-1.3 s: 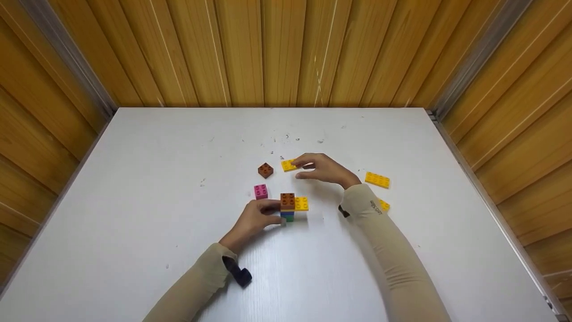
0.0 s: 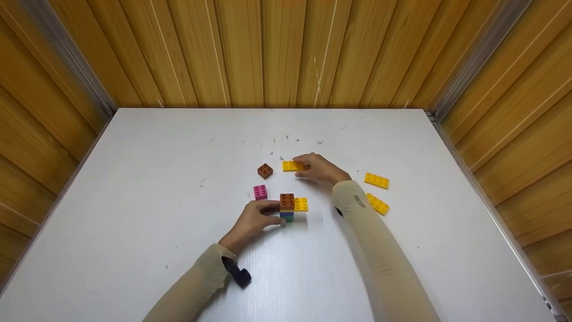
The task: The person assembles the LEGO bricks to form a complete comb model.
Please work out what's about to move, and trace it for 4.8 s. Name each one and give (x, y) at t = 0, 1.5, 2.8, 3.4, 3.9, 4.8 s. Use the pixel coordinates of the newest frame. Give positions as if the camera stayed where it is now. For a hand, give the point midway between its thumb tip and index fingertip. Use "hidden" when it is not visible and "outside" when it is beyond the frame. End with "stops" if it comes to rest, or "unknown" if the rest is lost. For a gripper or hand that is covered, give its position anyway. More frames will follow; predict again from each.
yellow 2x4 LEGO plate: (294, 165) (300, 181) (303, 180) (300, 183) (296, 189) (293, 196)
right hand: (299, 170) (300, 186) (303, 185) (299, 189) (297, 194) (293, 202)

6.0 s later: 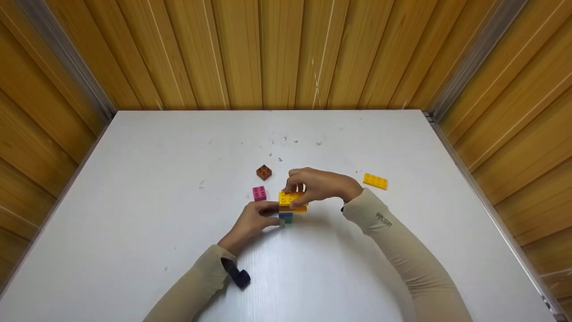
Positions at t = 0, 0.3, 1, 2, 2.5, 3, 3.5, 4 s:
right hand: (295, 205) (294, 205) (294, 205) (293, 205) (291, 201) (284, 186) (280, 176) (277, 173)

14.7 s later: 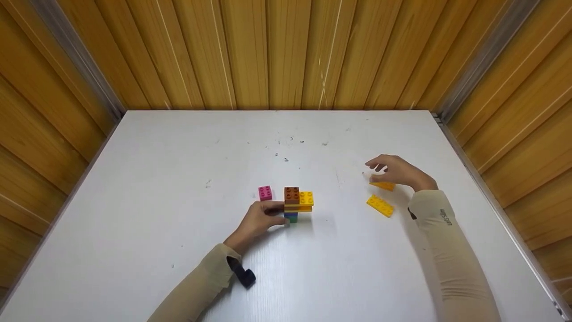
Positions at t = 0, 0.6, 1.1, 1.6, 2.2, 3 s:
yellow 2x4 LEGO plate: (382, 184) (381, 182) (380, 182) (375, 183) (365, 183) (347, 178)
right hand: (374, 176) (382, 181) (382, 185) (378, 185) (368, 184) (349, 183)

